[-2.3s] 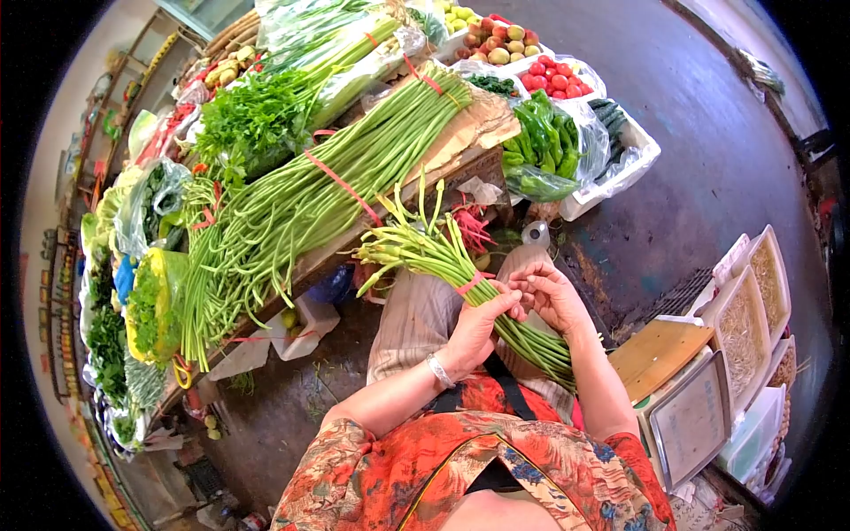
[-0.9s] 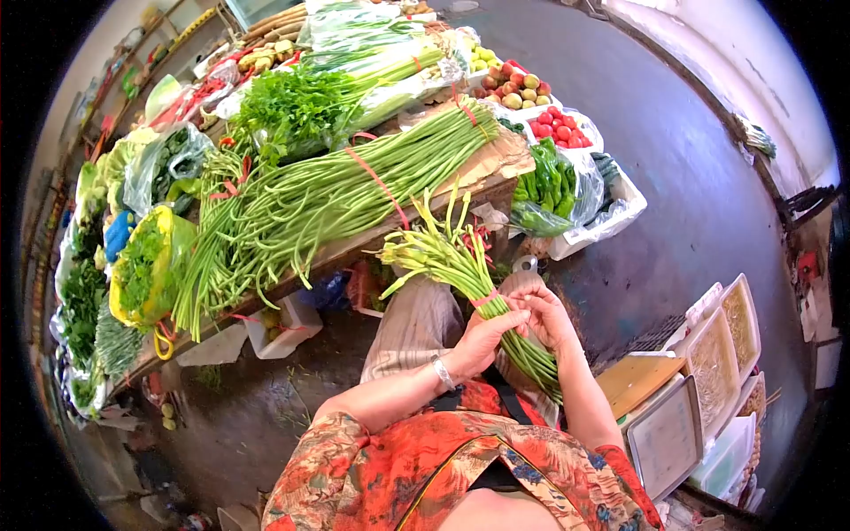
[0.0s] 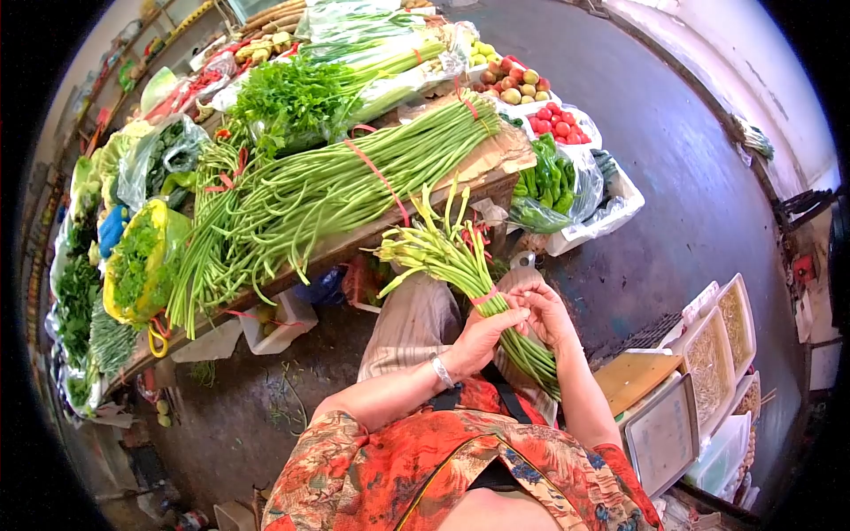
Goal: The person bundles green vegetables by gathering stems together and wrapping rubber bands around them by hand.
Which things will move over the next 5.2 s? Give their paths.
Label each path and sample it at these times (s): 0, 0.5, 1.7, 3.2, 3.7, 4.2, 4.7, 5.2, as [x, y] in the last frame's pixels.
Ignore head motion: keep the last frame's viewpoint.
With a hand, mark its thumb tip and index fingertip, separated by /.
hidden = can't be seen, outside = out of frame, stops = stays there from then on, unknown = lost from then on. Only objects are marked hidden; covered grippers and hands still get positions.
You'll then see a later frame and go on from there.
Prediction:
right hand: [528, 295]/[524, 289] [529, 293]/[525, 288] [519, 291]/[448, 295] [540, 447]/[499, 443] [536, 481]/[518, 476] [581, 450]/[550, 445] [530, 459]/[520, 464] [522, 345]/[538, 305]

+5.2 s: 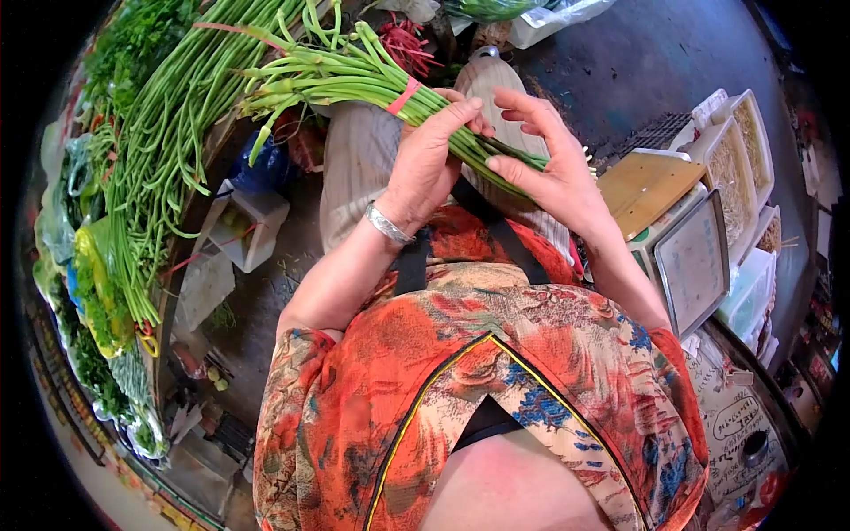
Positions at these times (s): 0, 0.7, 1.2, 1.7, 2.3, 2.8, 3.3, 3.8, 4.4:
bunch of garlic scapes with red band: [420, 104] [419, 103] [384, 112] [377, 117] [272, 100] [225, 96] [222, 104] [222, 110] [192, 96]
left hand: [474, 104]/[466, 104] [489, 103]/[474, 102] [420, 80]/[415, 83] [398, 76]/[397, 87] [394, 90]/outside [321, 63]/[303, 49] [356, 70]/[340, 66] [356, 85]/[336, 73] [333, 50]/[320, 74]
right hand: [495, 160]/[503, 94] [478, 164]/[481, 138] [495, 162]/[498, 132] [506, 146]/[507, 131] [512, 131]/[510, 105] [485, 139]/[479, 87] [477, 135]/[482, 115] [489, 117]/[481, 103] [471, 155]/[471, 75]

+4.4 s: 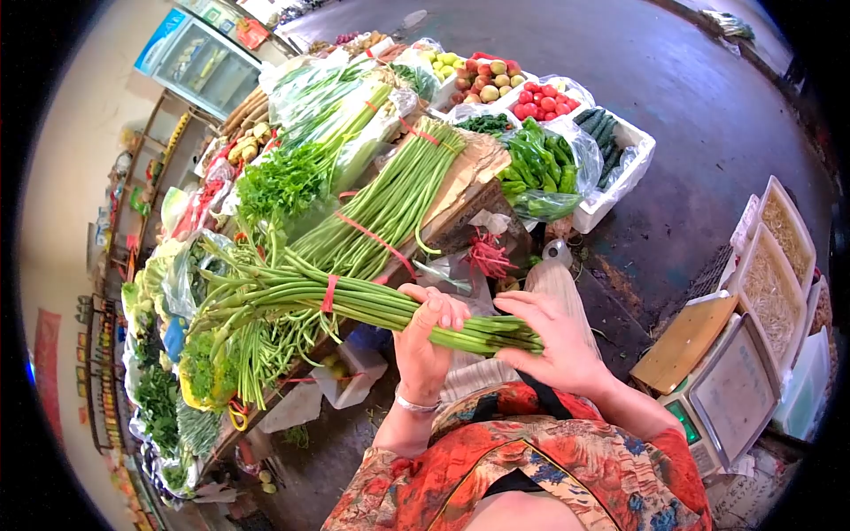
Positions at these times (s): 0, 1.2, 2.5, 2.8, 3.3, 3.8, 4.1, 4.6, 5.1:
bunch of garlic scapes with red band: [368, 301] [359, 305] [433, 256] [362, 250] [351, 300] [343, 310] [329, 310] [315, 308] [320, 296]
left hand: [437, 301]/[431, 308] [474, 337]/[469, 315] [512, 309]/[506, 310] [479, 296]/[471, 290] [468, 336]/[459, 296] [418, 301]/[412, 298] [431, 300]/[423, 302] [441, 337]/[432, 313] [448, 306]/[436, 307]
right hand: [506, 350]/[505, 307] [500, 362]/[499, 339] [488, 364]/[481, 347] [492, 358]/[479, 339] [498, 361]/[487, 338] [503, 354]/[490, 276] [468, 348]/[457, 287] [473, 368]/[466, 344] [468, 356]/[465, 331]

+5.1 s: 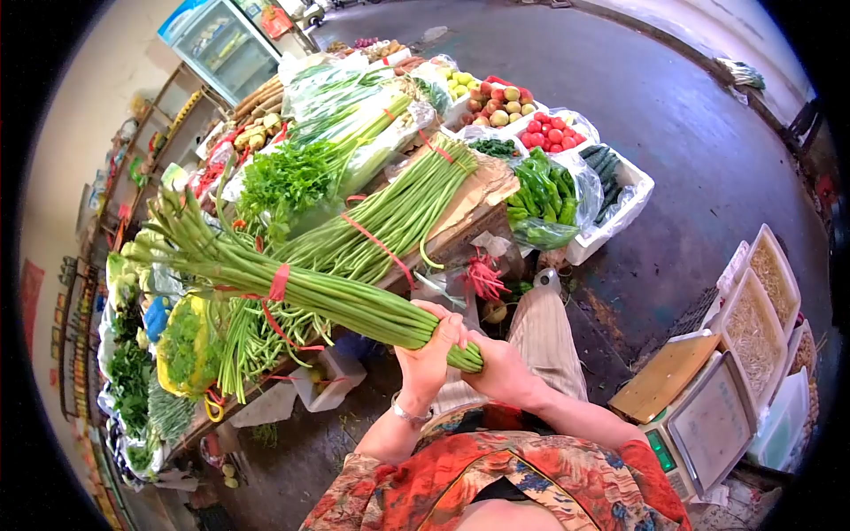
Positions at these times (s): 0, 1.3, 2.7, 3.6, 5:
bunch of garlic scapes with red band: [325, 295] [547, 318] [560, 334] [572, 346] [563, 289]
left hand: [456, 319]/[444, 318] [499, 348]/[501, 331] [513, 368]/[512, 356] [504, 371]/[513, 357] [529, 363]/[524, 353]
right hand: [463, 370]/[463, 346] [541, 298]/[536, 293] [570, 298]/[564, 283] [597, 300]/[587, 286] [518, 332]/[521, 319]

